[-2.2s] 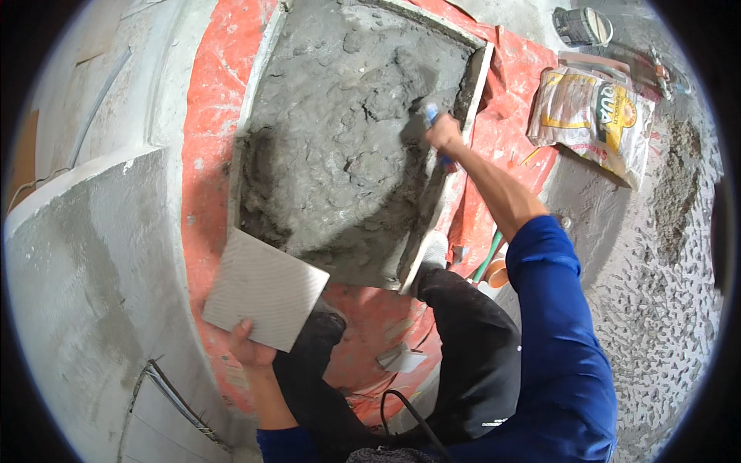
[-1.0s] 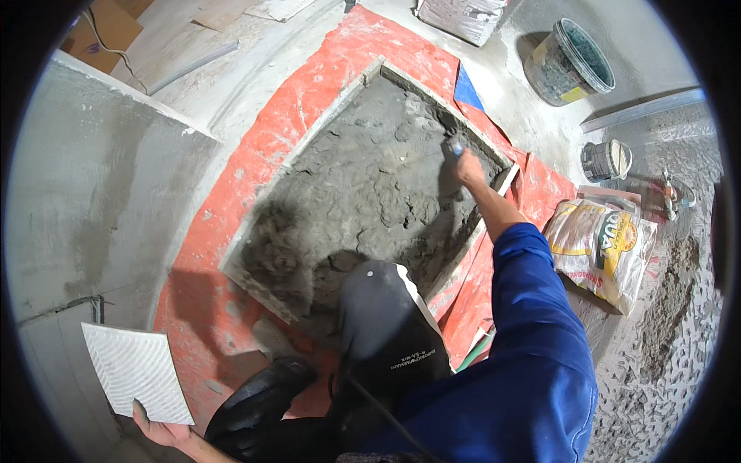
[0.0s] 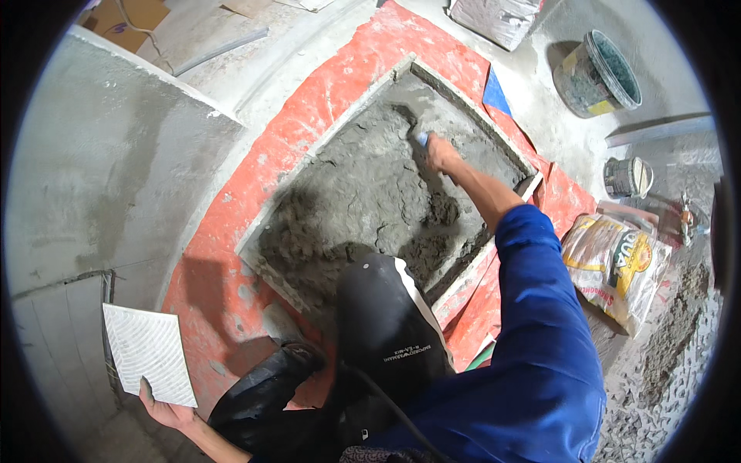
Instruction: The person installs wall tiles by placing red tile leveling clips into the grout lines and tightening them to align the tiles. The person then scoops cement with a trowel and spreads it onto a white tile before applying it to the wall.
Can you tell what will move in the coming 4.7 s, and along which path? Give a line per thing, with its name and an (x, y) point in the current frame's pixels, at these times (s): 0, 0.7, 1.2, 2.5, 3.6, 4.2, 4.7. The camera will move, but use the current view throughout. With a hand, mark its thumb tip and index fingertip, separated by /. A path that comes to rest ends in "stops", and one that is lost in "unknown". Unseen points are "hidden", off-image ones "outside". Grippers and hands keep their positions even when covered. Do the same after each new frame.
white square tile with ribbed back: (148, 353) (139, 335) (150, 338) (138, 339) (139, 341) (145, 339) (140, 348)
blue-handled trowel: (418, 134) (502, 195) (485, 130) (468, 182) (422, 227) (448, 172) (361, 136)
left hand: (143, 384)/(140, 356) (135, 362)/(137, 338) (141, 374)/(144, 347) (135, 368)/(137, 341) (134, 373)/(131, 343) (135, 371)/(133, 340) (132, 380)/(131, 352)
right hand: (431, 163)/(434, 149) (504, 218)/(513, 205) (492, 150)/(489, 138) (465, 171)/(469, 175) (442, 247)/(439, 231) (475, 189)/(470, 175) (378, 146)/(382, 147)

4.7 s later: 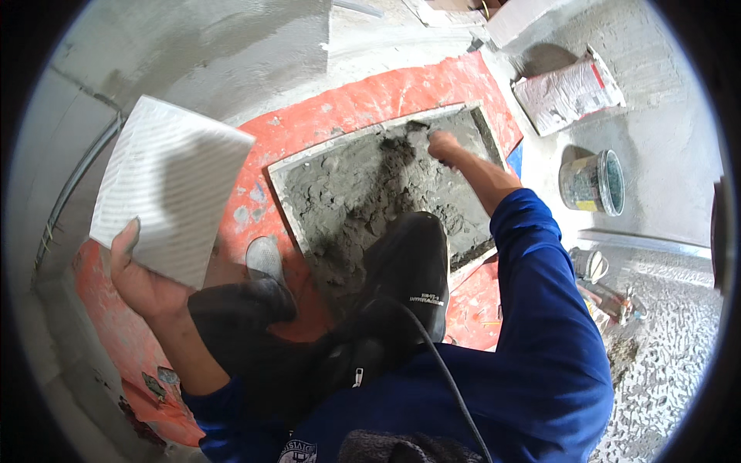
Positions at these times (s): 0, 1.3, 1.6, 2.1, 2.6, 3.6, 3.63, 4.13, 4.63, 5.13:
white square tile with ribbed back: (170, 189) (163, 216) (147, 227) (128, 248) (154, 216) (159, 211) (162, 207) (142, 193) (137, 198) (152, 198)
blue-handled trowel: (425, 137) (360, 165) (389, 179) (442, 154) (406, 198) (415, 209) (414, 211) (472, 254) (422, 250) (423, 239)
left hand: (127, 224)/(150, 189) (121, 257)/(133, 217) (110, 271)/(119, 236) (102, 292)/(108, 256) (114, 259)/(128, 214) (120, 254)/(137, 207) (120, 249)/(137, 202) (114, 225)/(129, 198) (108, 233)/(123, 205) (121, 230)/(136, 199)
right hand: (434, 150)/(435, 153) (382, 174)/(375, 169) (417, 185)/(409, 177) (458, 167)/(458, 164) (427, 210)/(423, 198) (431, 221)/(429, 212) (429, 225)/(427, 215) (474, 272)/(479, 261) (423, 265)/(424, 269) (445, 265)/(442, 243)

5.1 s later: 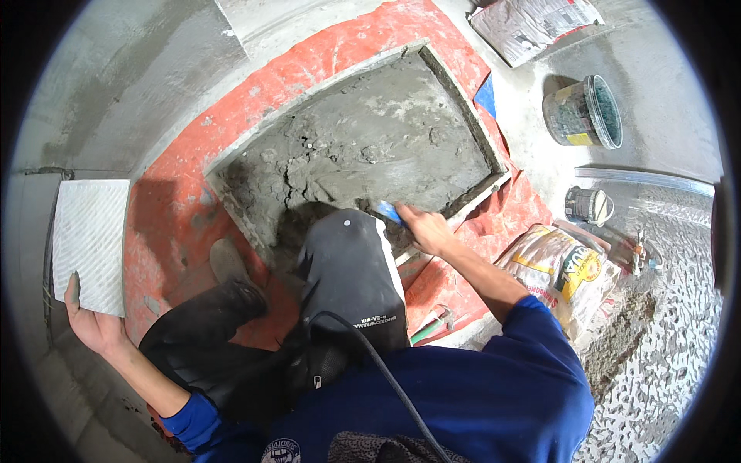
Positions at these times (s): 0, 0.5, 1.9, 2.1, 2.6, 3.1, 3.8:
white square tile with ribbed back: (90, 245) (90, 249) (94, 284) (87, 277) (92, 284) (101, 286) (171, 247)
blue-handled trowel: (377, 206) (463, 162) (333, 121) (297, 139) (325, 181) (370, 165) (484, 121)
left hand: (75, 281)/(79, 251) (75, 285)/(80, 257) (78, 328)/(79, 308) (71, 322)/(70, 291) (74, 323)/(74, 289) (86, 327)/(87, 298) (147, 272)/(151, 240)
right hand: (409, 231)/(400, 207) (458, 183)/(462, 185) (362, 124)/(360, 121) (320, 141)/(313, 136) (372, 180)/(340, 167) (388, 200)/(388, 194) (437, 179)/(448, 166)

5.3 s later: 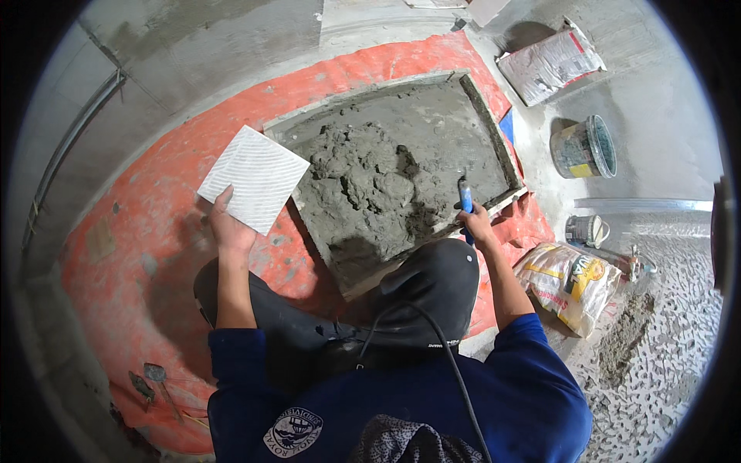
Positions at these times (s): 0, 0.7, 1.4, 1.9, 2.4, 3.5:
white square tile with ribbed back: (254, 179) (262, 184) (277, 183) (317, 173) (367, 127) (328, 125)
blue-handled trowel: (464, 190) (445, 202) (435, 189) (453, 187) (430, 154) (397, 156)
left hand: (229, 188)/(240, 171) (226, 188)/(246, 175) (224, 187)/(253, 171) (270, 163)/(305, 153) (317, 114)/(355, 101) (270, 123)/(309, 100)
right hand: (459, 213)/(460, 205) (452, 216)/(457, 213) (440, 198)/(442, 196) (467, 203)/(461, 202) (438, 192)/(449, 166) (427, 191)/(412, 197)

